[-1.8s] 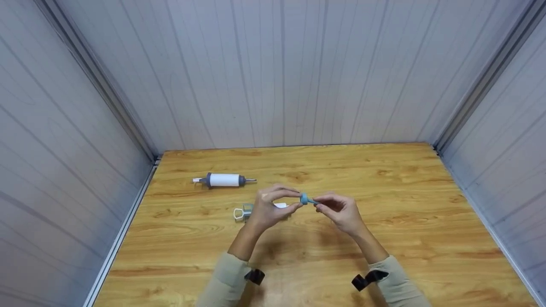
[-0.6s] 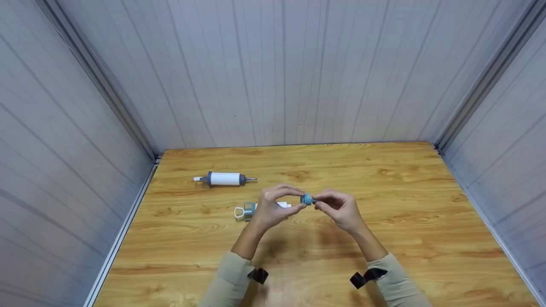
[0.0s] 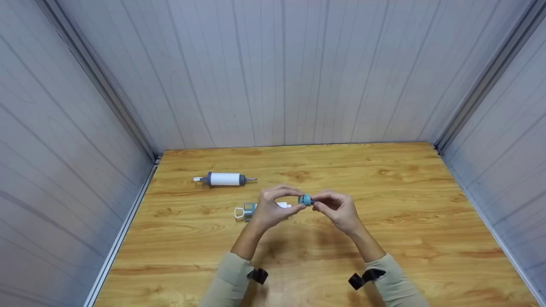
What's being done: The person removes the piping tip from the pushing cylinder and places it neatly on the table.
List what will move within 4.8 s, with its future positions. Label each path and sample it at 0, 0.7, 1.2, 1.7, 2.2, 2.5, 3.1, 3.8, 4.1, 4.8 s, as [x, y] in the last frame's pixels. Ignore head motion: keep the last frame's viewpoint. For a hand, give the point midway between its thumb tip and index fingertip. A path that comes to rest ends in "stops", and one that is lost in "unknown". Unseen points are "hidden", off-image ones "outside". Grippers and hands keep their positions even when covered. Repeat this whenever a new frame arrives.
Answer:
teal screw ring cap: [306, 200] [307, 198] [309, 201] [310, 199] [310, 199] [312, 198] [320, 197] [335, 193] [345, 190] [356, 192]
teal piping tip: [301, 200] [310, 198] [307, 201] [306, 201] [306, 200] [305, 201] [305, 198] [315, 193] [320, 189] [330, 191]
left hand: [302, 199] [302, 197] [305, 199] [302, 200] [301, 200] [299, 200] [298, 198] [310, 192] [315, 189] [323, 189]
right hand: [310, 201] [311, 198] [309, 201] [310, 199] [310, 198] [312, 198] [320, 196] [336, 193] [346, 189] [355, 191]

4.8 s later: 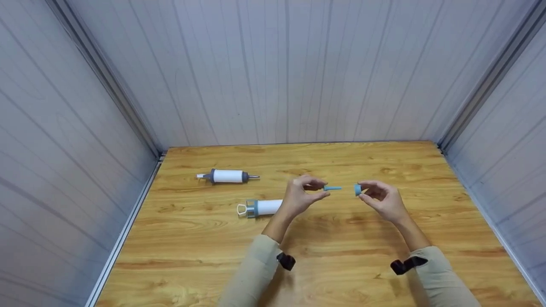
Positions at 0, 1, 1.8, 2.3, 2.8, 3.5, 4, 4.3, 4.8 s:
teal screw ring cap: [357, 189] [364, 196] [365, 202] [366, 204] stops
teal piping tip: [332, 188] [337, 191] [333, 203] stops
left hand: [325, 187] [330, 189] [328, 202] [327, 203] [328, 202] [328, 201] [324, 191] [319, 184] [304, 178]
right hand: [357, 189] [363, 195] [365, 200] [366, 201] [366, 202] [366, 200] [365, 194] [363, 192] [352, 191]

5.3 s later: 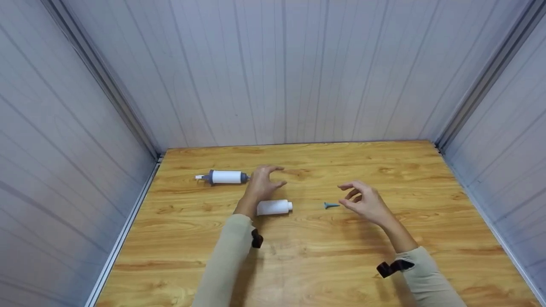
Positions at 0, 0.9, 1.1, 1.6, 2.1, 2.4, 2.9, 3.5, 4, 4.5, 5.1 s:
left hand: [282, 174] [253, 171] [248, 170] [240, 174] [233, 178] [231, 180] [229, 183] [223, 184] stops
right hand: [336, 193] [318, 201] [319, 201] [322, 199] [322, 198] [323, 197] [327, 194] [330, 192] [330, 191] [330, 188] [332, 183]

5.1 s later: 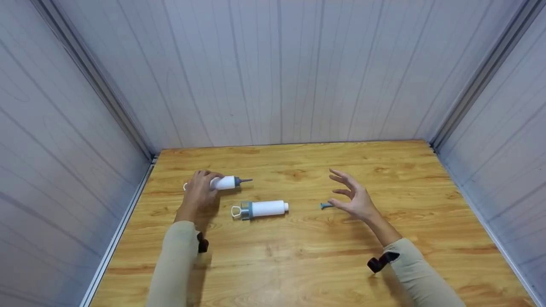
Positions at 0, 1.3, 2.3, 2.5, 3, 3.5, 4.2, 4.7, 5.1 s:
white and gray piping syringe: [223, 183] [245, 179] [270, 188] [275, 191] [285, 196] [291, 200] stops
left hand: [217, 182] [242, 179] [266, 189] [272, 191] [284, 197] [287, 200] stops
right hand: [328, 184] [322, 181] [311, 191] [310, 194] [308, 199] [308, 200] [309, 204] [313, 202] [314, 201]

